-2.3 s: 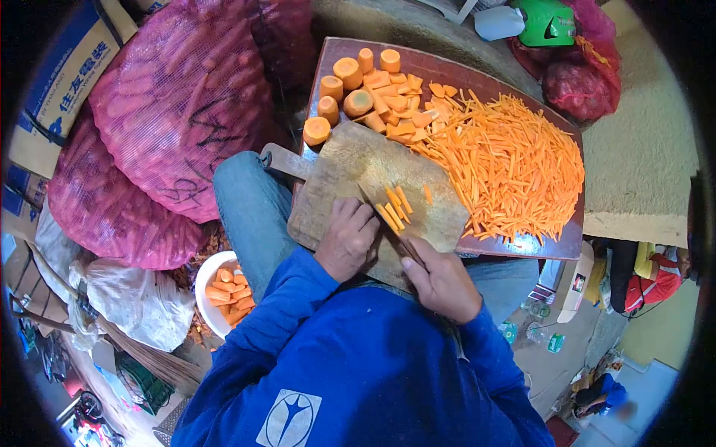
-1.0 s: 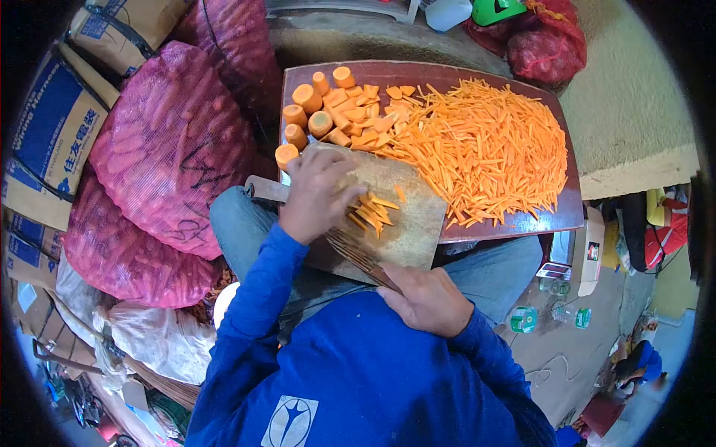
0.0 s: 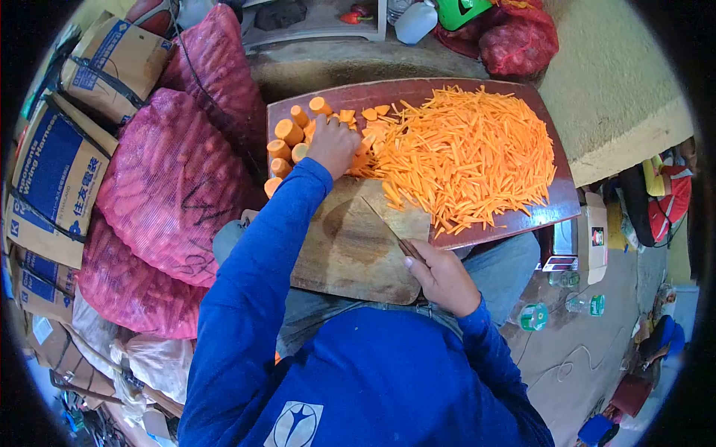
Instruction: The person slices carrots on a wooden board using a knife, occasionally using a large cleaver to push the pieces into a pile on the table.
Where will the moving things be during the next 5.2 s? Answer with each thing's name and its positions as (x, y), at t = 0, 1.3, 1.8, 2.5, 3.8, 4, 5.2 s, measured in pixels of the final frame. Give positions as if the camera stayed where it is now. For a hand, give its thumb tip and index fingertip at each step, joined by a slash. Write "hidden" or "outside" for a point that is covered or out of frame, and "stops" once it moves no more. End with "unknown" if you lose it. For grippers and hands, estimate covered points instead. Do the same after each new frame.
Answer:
cleaver knife with wooden handle: (390, 229) (364, 228) (358, 227) (353, 225) (353, 233) (351, 224) (401, 184)
left hand: (344, 148)/(343, 142) (360, 254)/(365, 235) (360, 253)/(364, 236) (357, 253)/(357, 234) (355, 254)/(353, 237) (356, 254)/(354, 239) (350, 237)/(349, 233)
right hand: (408, 261)/(406, 245) (385, 261)/(383, 236) (381, 262)/(378, 236) (374, 258)/(372, 235) (374, 263)/(373, 246) (374, 254)/(371, 234) (424, 207)/(423, 193)

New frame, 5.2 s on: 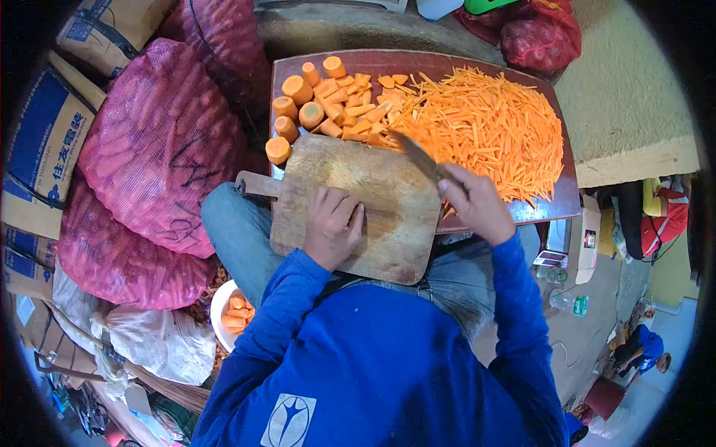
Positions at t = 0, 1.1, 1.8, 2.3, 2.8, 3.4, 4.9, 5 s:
cleaver knife with wooden handle: (420, 158) (472, 148) (446, 195) (393, 226) (398, 224) (392, 209) (355, 196) (361, 203)
left hand: (358, 209)/(358, 204) (383, 189)/(380, 181) (393, 106)/(389, 94) (369, 119)/(364, 113) (367, 113)/(367, 109) (354, 222)/(363, 203) (351, 227)/(355, 200) (350, 225)/(353, 200)
right hand: (442, 185)/(441, 170) (483, 184)/(487, 162) (458, 240)/(472, 227) (414, 270)/(424, 254) (417, 268)/(422, 247) (410, 245)/(408, 226) (377, 234)/(376, 209) (384, 241)/(384, 216)

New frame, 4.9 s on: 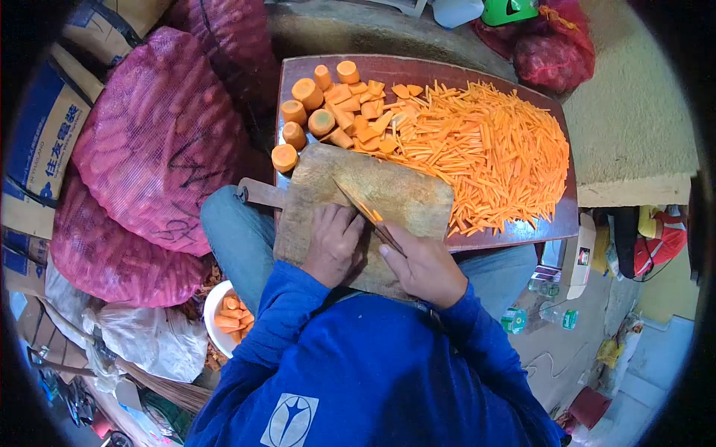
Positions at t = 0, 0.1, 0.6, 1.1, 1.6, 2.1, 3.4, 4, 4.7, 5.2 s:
cleaver knife with wooden handle: (366, 215) (372, 223) (370, 227) (369, 219) (404, 212) (443, 189) (439, 217) (432, 221) (424, 213) (423, 213)
carrot slice: (369, 217) (373, 220) (373, 223) (375, 220) (393, 212) hidden hidden hidden hidden hidden
left hand: (357, 242)/(363, 217) (356, 240)/(361, 216) (356, 238)/(360, 221) (356, 231)/(357, 223) (351, 221)/(350, 221) (358, 220)/(358, 216) (424, 160)/(425, 137) (413, 172)/(403, 158) (399, 154)/(398, 148) (402, 155)/(401, 150)
right hand: (386, 255)/(386, 229) (393, 263)/(394, 238) (386, 267)/(389, 243) (390, 259)/(389, 232) (426, 248)/(424, 231) (455, 228)/(464, 204) (447, 253)/(453, 240) (431, 254)/(436, 241) (421, 254)/(434, 239) (420, 253)/(433, 239)

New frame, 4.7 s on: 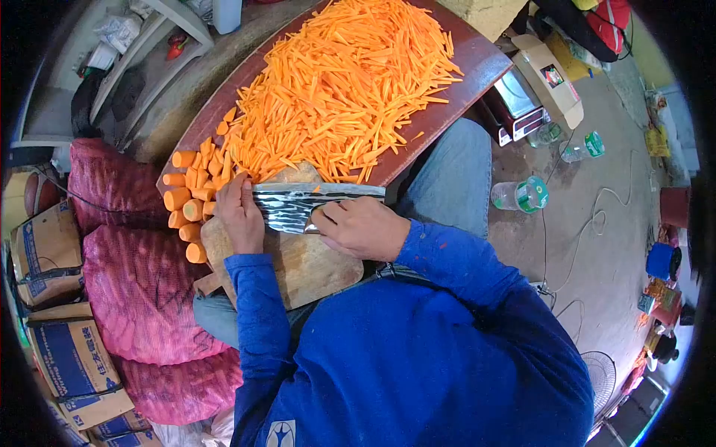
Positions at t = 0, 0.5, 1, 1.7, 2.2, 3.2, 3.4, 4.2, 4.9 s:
cleaver knife with wooden handle: (295, 208) (294, 208) (294, 206) (292, 208) (293, 207) (283, 210) (282, 230) (290, 250) (271, 241)
carrot slice: hidden hidden hidden hidden hidden (261, 225) (298, 242) (284, 233) (277, 232)
left hand: (246, 182)/(245, 176) (246, 182)/(246, 176) (246, 183)/(246, 177) (225, 196)/(214, 188) (224, 195)/(216, 185) (263, 237)/(258, 235) (300, 252)/(291, 249) (295, 258)/(288, 241) (291, 258)/(286, 241)
right hand: (327, 239)/(323, 219) (326, 239)/(322, 220) (325, 240)/(323, 220) (324, 240)/(320, 220) (324, 241)/(319, 220) (321, 243)/(317, 221) (315, 257)/(304, 225) (327, 284)/(314, 249) (307, 268)/(298, 244)

